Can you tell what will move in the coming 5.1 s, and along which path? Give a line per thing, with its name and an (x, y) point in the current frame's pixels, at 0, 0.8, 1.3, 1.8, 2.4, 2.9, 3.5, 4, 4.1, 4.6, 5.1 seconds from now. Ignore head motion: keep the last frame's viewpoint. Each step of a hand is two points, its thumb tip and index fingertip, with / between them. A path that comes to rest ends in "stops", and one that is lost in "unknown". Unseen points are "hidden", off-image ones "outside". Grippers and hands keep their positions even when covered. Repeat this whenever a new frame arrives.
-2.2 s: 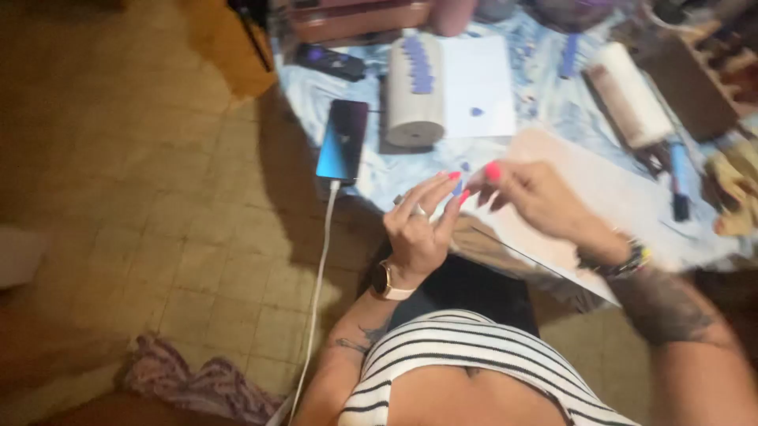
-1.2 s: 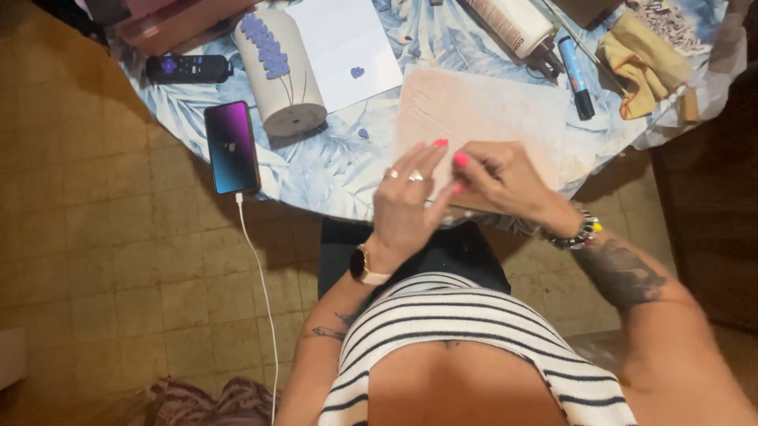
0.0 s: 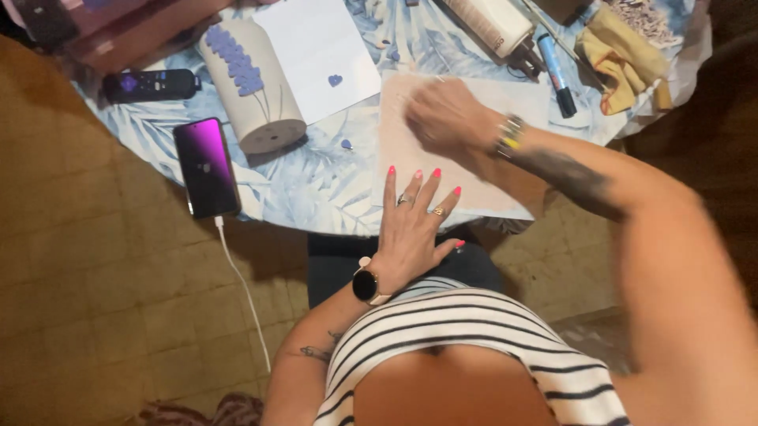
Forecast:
small blue petal piece: hidden hidden (455, 160) (434, 167) (449, 180) hidden hidden hidden hidden hidden hidden
left hand: (461, 244)/(457, 190) (454, 239)/(456, 192) (453, 192)/(439, 151) (435, 180)/(437, 152) (448, 191)/(451, 163) (460, 224)/(447, 181) (458, 230)/(448, 179) stops
right hand: (414, 114)/(435, 127) (418, 137)/(433, 135) (459, 163)/(458, 176) (435, 162)/(440, 191) (450, 172)/(454, 192) (431, 130)/(443, 142) (430, 141)/(443, 140) (481, 178)/(495, 178) (439, 151)/(453, 150) (484, 180)/(495, 180) (498, 177)/(508, 174)

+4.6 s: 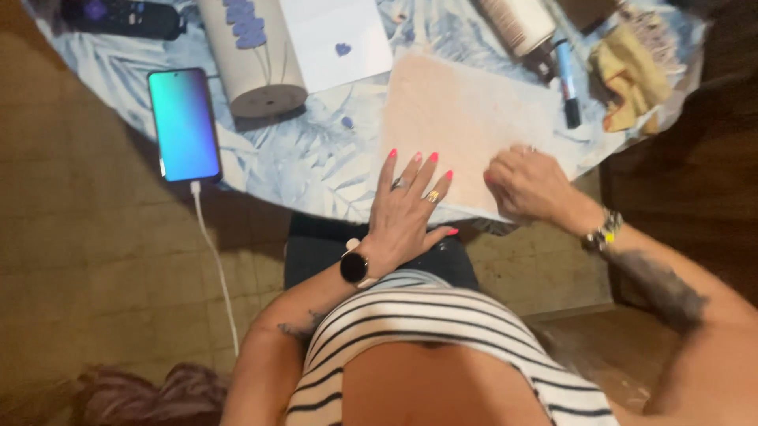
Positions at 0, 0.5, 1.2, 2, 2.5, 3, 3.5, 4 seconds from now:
small blue petal piece: hidden hidden (470, 174) (465, 176) (461, 178) (464, 178) (455, 179) hidden
left hand: (453, 231)/(452, 175) (457, 231)/(455, 173) (474, 195)/(470, 163) (458, 223)/(448, 178) (464, 187)/(462, 175) (465, 186)/(472, 170) (463, 187)/(466, 167) (453, 227)/(450, 182)
right hand: (488, 181)/(498, 182) (501, 179)/(512, 178) (474, 167)/(469, 195) (475, 161)/(485, 161) (465, 180)/(456, 202) (471, 172)/(463, 196) (456, 173)/(446, 188) (482, 175)/(498, 178)

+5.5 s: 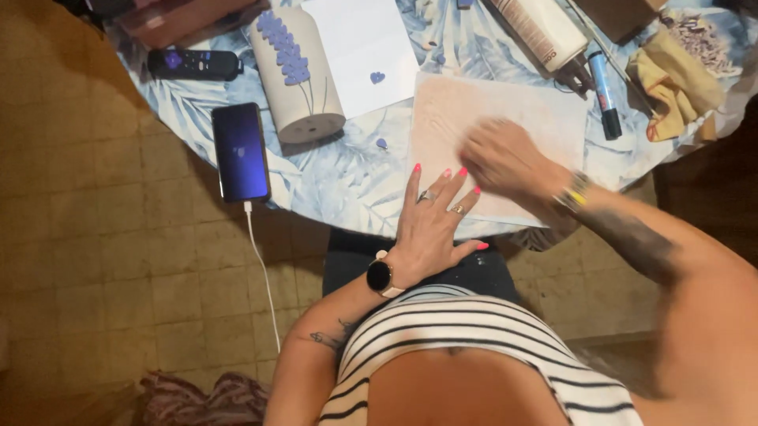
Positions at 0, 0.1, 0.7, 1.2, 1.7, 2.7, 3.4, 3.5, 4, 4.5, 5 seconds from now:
small blue petal piece: hidden hidden (516, 174) (501, 182) (496, 182) (484, 183) (468, 180) (468, 181) (468, 188) (464, 187) (453, 177)
left hand: (482, 247)/(480, 191) (479, 245)/(479, 191) (499, 208)/(492, 174) (498, 194)/(503, 176) (488, 224)/(481, 188) (473, 196)/(484, 168) (458, 190)/(467, 165) (457, 189)/(468, 165) (473, 201)/(471, 172) (466, 197)/(469, 169) (453, 195)/(451, 165)
right hand: (458, 157)/(471, 159) (425, 129)/(440, 132) (524, 177)/(526, 189) (509, 180)/(509, 199) (499, 177)/(511, 178) (486, 180)/(478, 199) (477, 180)/(475, 204) (477, 180)/(478, 207) (469, 180)/(468, 207) (473, 179)/(470, 207) (456, 173)/(456, 183)

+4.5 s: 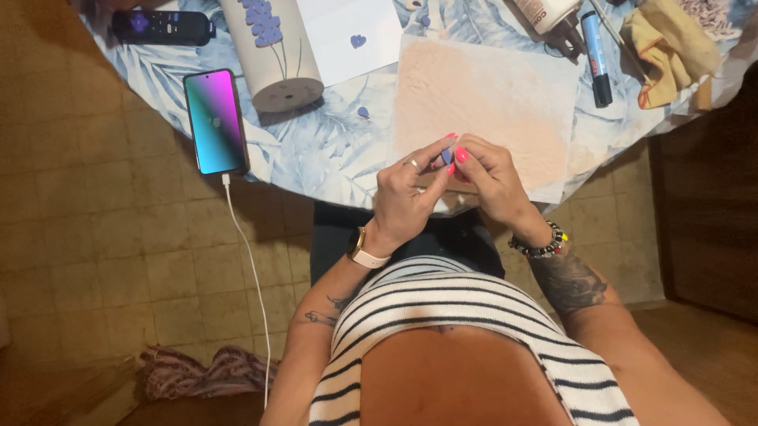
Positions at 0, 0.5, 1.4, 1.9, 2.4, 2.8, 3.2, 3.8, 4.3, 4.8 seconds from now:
small blue petal piece: (447, 156) (438, 147) hidden hidden hidden hidden hidden hidden hidden (346, 41)
left hand: (449, 167)/(451, 138) (436, 165)/(432, 133) (368, 133)/(377, 120) (372, 134)/(382, 119) (375, 134)/(384, 120) stops
right hand: (456, 147)/(454, 177) (439, 142)/(439, 152) (327, 22)/(328, 33) (328, 26)/(327, 32) (337, 31)/(338, 30) (336, 27)/(336, 31) (337, 33)/(339, 28) (340, 32)/(341, 27) (341, 34)/(339, 26) (361, 18)/(353, 9)

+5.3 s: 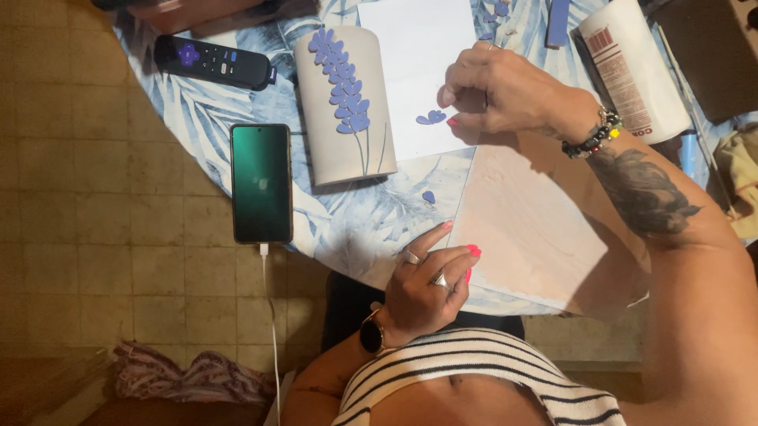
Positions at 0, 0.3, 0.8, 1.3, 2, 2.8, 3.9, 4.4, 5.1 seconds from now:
small blue petal piece: (501, 8) (501, 8) (501, 8) (501, 8) (501, 8) hidden (502, 257) (504, 269) hidden
left hand: (461, 262)/(475, 253) (457, 262)/(479, 255) (474, 263)/(487, 252) (472, 259)/(485, 248) (459, 257)/(479, 251) (461, 270)/(480, 261) (539, 317)/(549, 304) (541, 327)/(548, 314) (547, 349)/(547, 308)
right hand: (451, 123)/(447, 105) (530, 10)/(520, 44) (588, 66)/(578, 43) (545, 48)/(541, 45) (545, 28)/(524, 29) (508, 14)/(513, 21) (535, 291)/(551, 275) (551, 307)/(522, 317) (564, 289)/(580, 283)

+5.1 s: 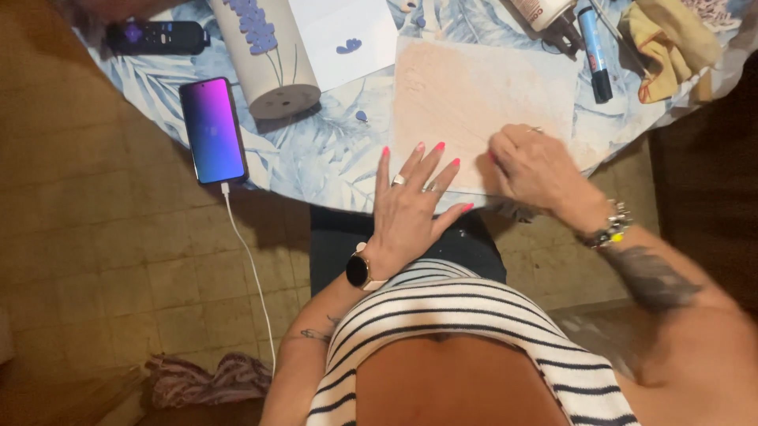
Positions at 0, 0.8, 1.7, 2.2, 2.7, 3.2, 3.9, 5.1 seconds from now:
left hand: (468, 204)/(458, 165) (466, 220)/(452, 169) (455, 164)/(464, 145) (456, 165)/(462, 145) (452, 178)/(442, 149) (450, 180)/(440, 150) (462, 160)/(467, 143) (461, 196)/(443, 154)
right hand: (489, 163)/(503, 155) (523, 155)/(527, 150) (464, 149)/(464, 174) (461, 150)/(463, 175) (475, 151)/(482, 152) (490, 162)/(498, 160) (473, 148)/(471, 167) (465, 150)/(473, 149)

